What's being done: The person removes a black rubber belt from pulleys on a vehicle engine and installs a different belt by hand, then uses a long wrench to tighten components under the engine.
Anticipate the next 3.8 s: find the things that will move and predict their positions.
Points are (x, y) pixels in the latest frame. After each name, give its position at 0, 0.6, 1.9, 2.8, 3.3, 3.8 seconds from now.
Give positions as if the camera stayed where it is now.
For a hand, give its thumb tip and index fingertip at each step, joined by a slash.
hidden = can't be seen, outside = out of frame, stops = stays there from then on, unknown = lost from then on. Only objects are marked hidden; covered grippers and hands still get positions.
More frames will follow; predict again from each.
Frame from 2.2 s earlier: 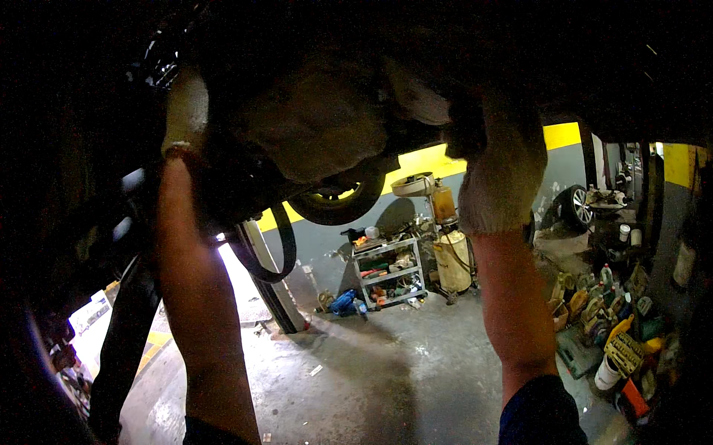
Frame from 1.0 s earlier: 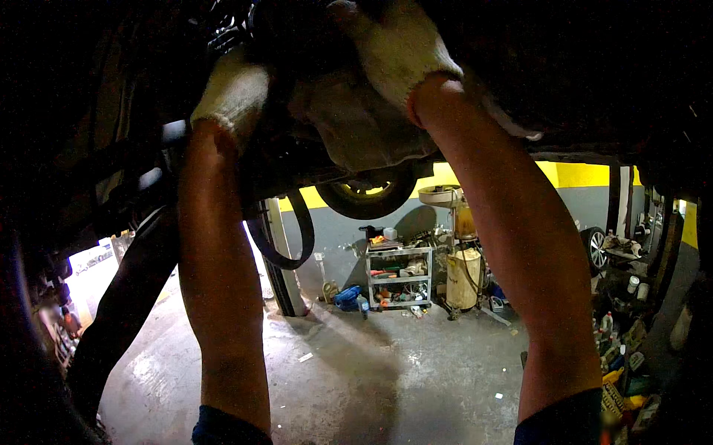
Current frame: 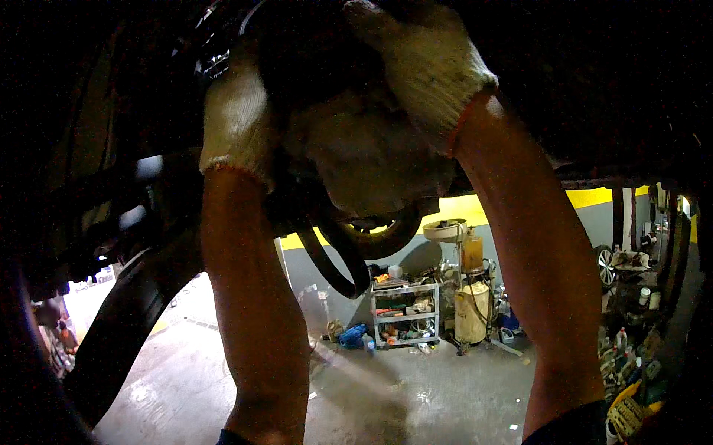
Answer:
black rubber belt: (351, 289) (334, 298) hidden hidden hidden hidden
left hand: (265, 61)/(259, 61) (256, 61)/(255, 86) (484, 377)/(484, 353) unknown
right hand: (372, 32)/outside (351, 11)/outside outside unknown

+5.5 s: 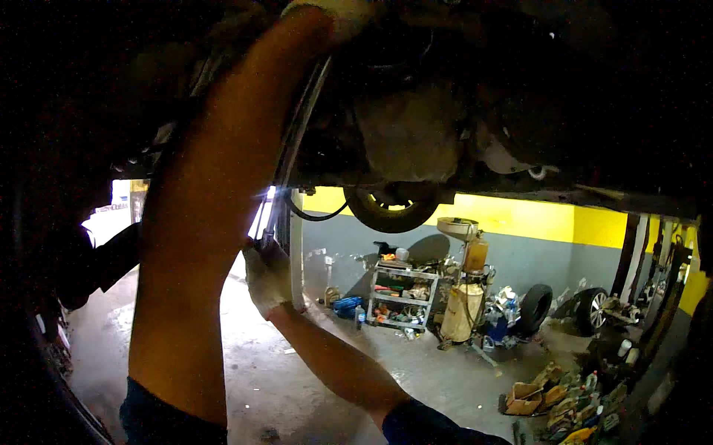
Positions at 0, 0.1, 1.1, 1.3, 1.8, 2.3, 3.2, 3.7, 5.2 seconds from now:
long chrome socket wrench: (293, 145) (270, 140) (399, 186) (467, 184) (560, 151) (533, 159) (287, 188) (297, 192) (319, 189)
left hand: (370, 26)/(366, 12) (332, 24)/(341, 7) outside outside (368, 13)/(365, 13) (381, 16)/(367, 14) (362, 13)/(347, 10) (361, 25)/(360, 14) (327, 63)/(320, 58)
right hand: (258, 244)/(259, 250) (226, 240)/(227, 241) (410, 337)/(422, 309) (488, 314)/(500, 291) (590, 275)/(596, 252) (575, 287)/(577, 274) (251, 299)/(258, 289) (255, 303)/(255, 304) (280, 333)/(280, 334)

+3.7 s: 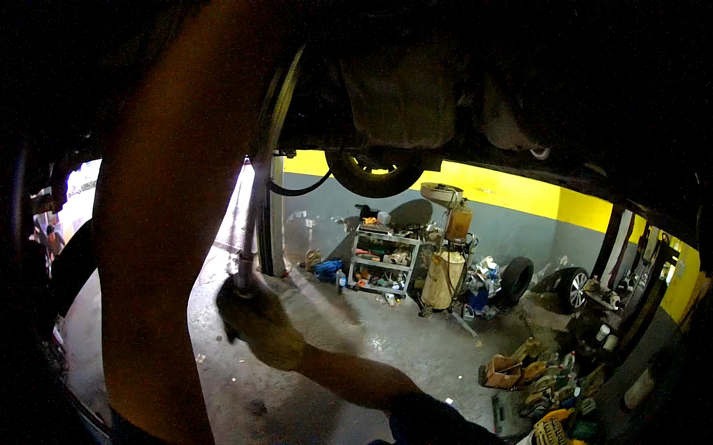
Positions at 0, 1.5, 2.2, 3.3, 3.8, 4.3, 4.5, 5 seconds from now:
black rubber belt: (296, 191) (303, 192) (318, 193) (299, 200) (304, 204) (322, 191) (348, 181) (333, 190)
long chrome socket wrench: (267, 156) (292, 152) (305, 156) (350, 148) (339, 161) (424, 155) (471, 157) (530, 99)
left hand: outside (307, 7)/(298, 3) (310, 15)/(309, 7) outside/(314, 10) (314, 5)/(306, 13) (315, 8)/(308, 14) (335, 10)/(322, 23) (321, 2)/(318, 35)
right hand: (222, 297)/(223, 297) (254, 332)/(254, 331) (266, 340)/(269, 333) (278, 350)/(286, 349) (296, 356)/(305, 355) (414, 367)/(425, 366) (510, 332)/(500, 365) (584, 267)/(572, 297)

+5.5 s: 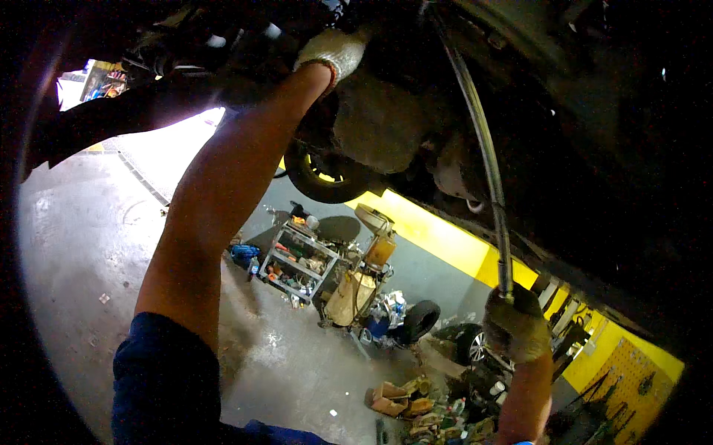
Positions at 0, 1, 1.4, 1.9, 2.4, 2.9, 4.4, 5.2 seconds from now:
long chrome socket wrench: (488, 156) (430, 200) (300, 379) outside outside stops
left hand: (369, 33)/(344, 40) (416, 29)/(387, 29) (239, 363)/(232, 350) unknown
right hand: (492, 306)/(497, 306) (409, 357)/(415, 347) outside outside outside outside outside outside

